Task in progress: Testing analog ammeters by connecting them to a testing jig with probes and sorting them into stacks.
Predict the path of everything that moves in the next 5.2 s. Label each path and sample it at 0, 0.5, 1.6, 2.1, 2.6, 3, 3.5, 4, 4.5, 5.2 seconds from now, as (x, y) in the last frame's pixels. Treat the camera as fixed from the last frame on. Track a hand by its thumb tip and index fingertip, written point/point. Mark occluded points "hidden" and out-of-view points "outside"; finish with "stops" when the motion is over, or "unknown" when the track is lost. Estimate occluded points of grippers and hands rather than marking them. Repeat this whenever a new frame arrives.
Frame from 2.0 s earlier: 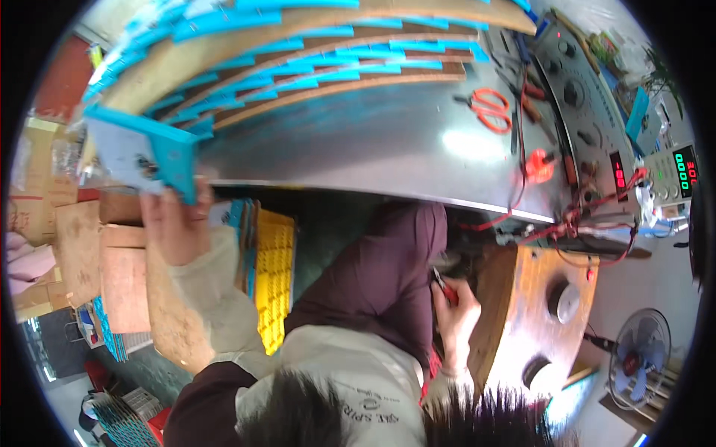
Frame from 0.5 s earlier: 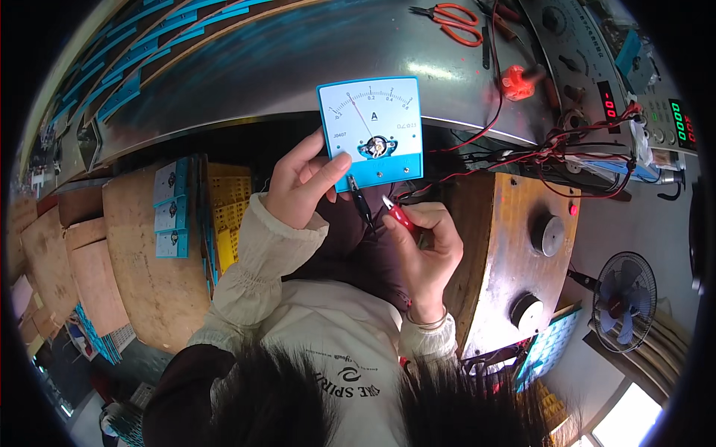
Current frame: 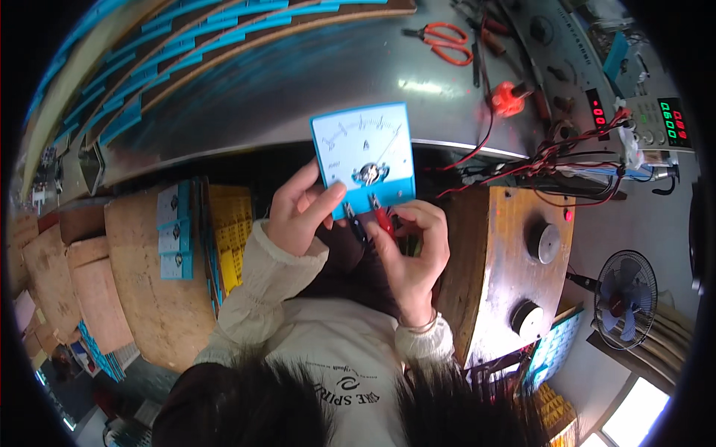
blue and white analog ammeter: (365, 159) (529, 263) (559, 338) (554, 326) (546, 311) (324, 151) (326, 164) (353, 177) (351, 177) (335, 156)
red alligator clip test lead: (383, 218) hidden hidden hidden hidden (340, 218) (340, 221) (361, 232) (367, 236) (428, 241)
black alligator clip test lead: (356, 227) hidden hidden hidden hidden hidden (316, 232) (338, 241) (343, 243) (340, 234)
small black cylindrical tool: hidden hidden (475, 292) (469, 287) (412, 237) hidden hidden hidden hidden hidden
left hand: (341, 187)/(339, 155) (438, 277)/(453, 239) (471, 301)/(481, 283) (465, 296)/(476, 278) (417, 251)/(429, 232) (303, 188)/(301, 154) (301, 193)/(299, 160) (332, 204)/(330, 168) (333, 205)/(330, 170) (317, 195)/(316, 168)
right hand: (372, 226)/(402, 213) (505, 277)/(542, 281) (550, 330)/(558, 353) unknown

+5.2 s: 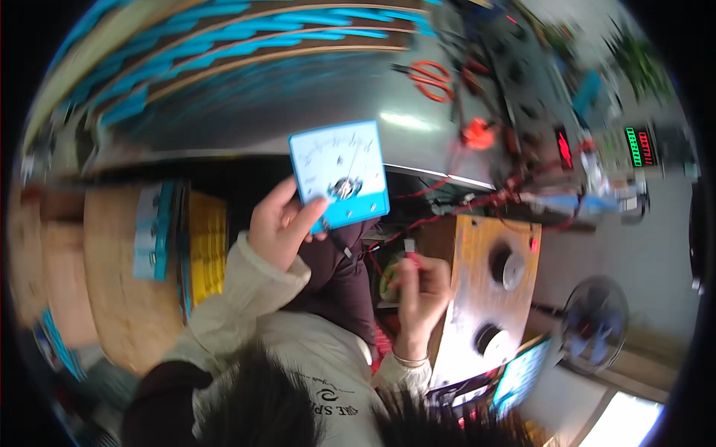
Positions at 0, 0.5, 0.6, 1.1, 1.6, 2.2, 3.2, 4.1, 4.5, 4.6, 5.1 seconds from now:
blue and white analog ammeter: (339, 175) (102, 273) (116, 296) (150, 276) stops
blue and white analog ammeter: hidden hidden hidden hidden outside (257, 119) (330, 179) (503, 317) (510, 360) stops
red alligator clip test lead: (412, 256) (308, 248) (313, 243) (341, 239) (355, 232) (378, 250) (342, 234) hidden hidden hidden hidden
black alligator clip test lead: (339, 241) hidden hidden hidden hidden hidden (319, 236) hidden hidden hidden hidden
left hand: (324, 205)/(323, 183) (116, 284)/(107, 282) (128, 307)/(118, 305) (153, 288)/(153, 306) unknown
right hand: (403, 263)/(407, 261) (293, 248)/(301, 242) (299, 243)/(307, 237) (328, 236)/(336, 233) (343, 231)/(353, 223) (363, 246)/(376, 242) (339, 239)/(352, 239) (474, 320)/(509, 337) (496, 348)/(512, 377) stops

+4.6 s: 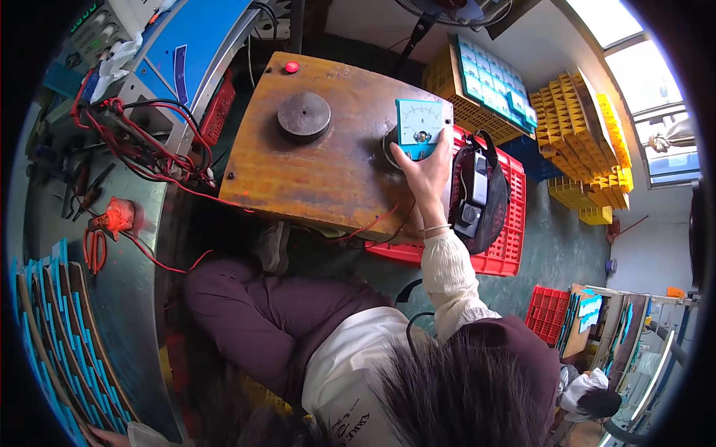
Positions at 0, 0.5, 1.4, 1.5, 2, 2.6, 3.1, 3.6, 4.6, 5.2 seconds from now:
blue and white analog ammeter: (421, 129) (421, 127) (413, 111) (406, 120) (168, 372) (176, 368) (177, 360) (175, 358) outside outside
red alligator clip test lead: hidden hidden hidden hidden (190, 386) (208, 375) (209, 367) (206, 364) (232, 400) (222, 395)
left hand: (93, 421)/(83, 427) (97, 440)/(92, 436) (113, 407)/(104, 417) (136, 380)/(124, 379) (185, 403)/(166, 395) (187, 399)/(174, 382) (186, 391)/(173, 375) (185, 388)/(172, 373) outside outside
right hand: (395, 146)/(447, 127) (396, 145)/(446, 126) (378, 136)/(417, 114) (374, 145)/(410, 120) (200, 402)/(154, 358) (210, 379)/(206, 372) (213, 373)/(208, 363) (210, 369)/(203, 360) (236, 405)/(228, 400) (224, 402)/(217, 392)

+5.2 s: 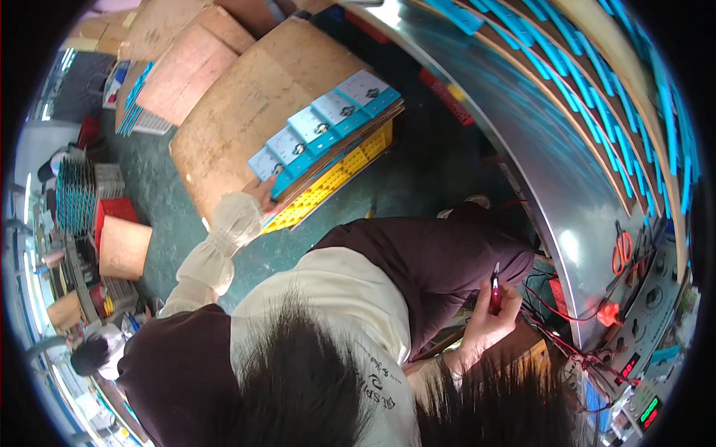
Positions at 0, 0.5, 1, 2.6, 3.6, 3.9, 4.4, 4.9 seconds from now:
blue and white analog ammeter: (270, 170) (296, 174) stops
blue and white analog ammeter: hidden hidden (638, 78) (558, 322) outside outside outside (534, 435)
red alligator clip test lead: (496, 293) (520, 315) (510, 342) (530, 353) hidden hidden hidden hidden
small black cylindrical tool: hidden outside hidden hidden (498, 379) (503, 372) (504, 368) (513, 334)
left hand: (268, 190)/(267, 188) (594, 0)/outside (624, 95)/(620, 55) (545, 325)/(559, 295) (493, 382)/(510, 375) (498, 376)/(515, 368) (500, 372)/(517, 362) (508, 340)/(526, 327)
right hand: (488, 281)/(499, 285) (516, 307)/(527, 308) (508, 329)/(512, 334) (519, 327)/(568, 356) outside outside outside (535, 421)/(523, 445)

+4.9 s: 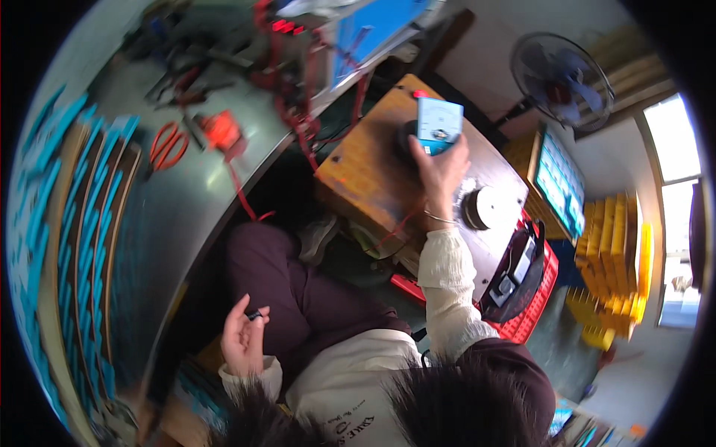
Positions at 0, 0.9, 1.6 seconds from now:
blue and white analog ammeter: (439, 125) (164, 340) (180, 321)
red alligator clip test lead: hidden (202, 356) (220, 337)
black alligator clip test lead: hidden (191, 373) (210, 355)
left hand: (259, 321)/(246, 296) (171, 363)/(158, 344) (187, 345)/(176, 325)
right hand: (413, 141)/(460, 132) (206, 367)/(203, 356) (221, 344)/(218, 335)

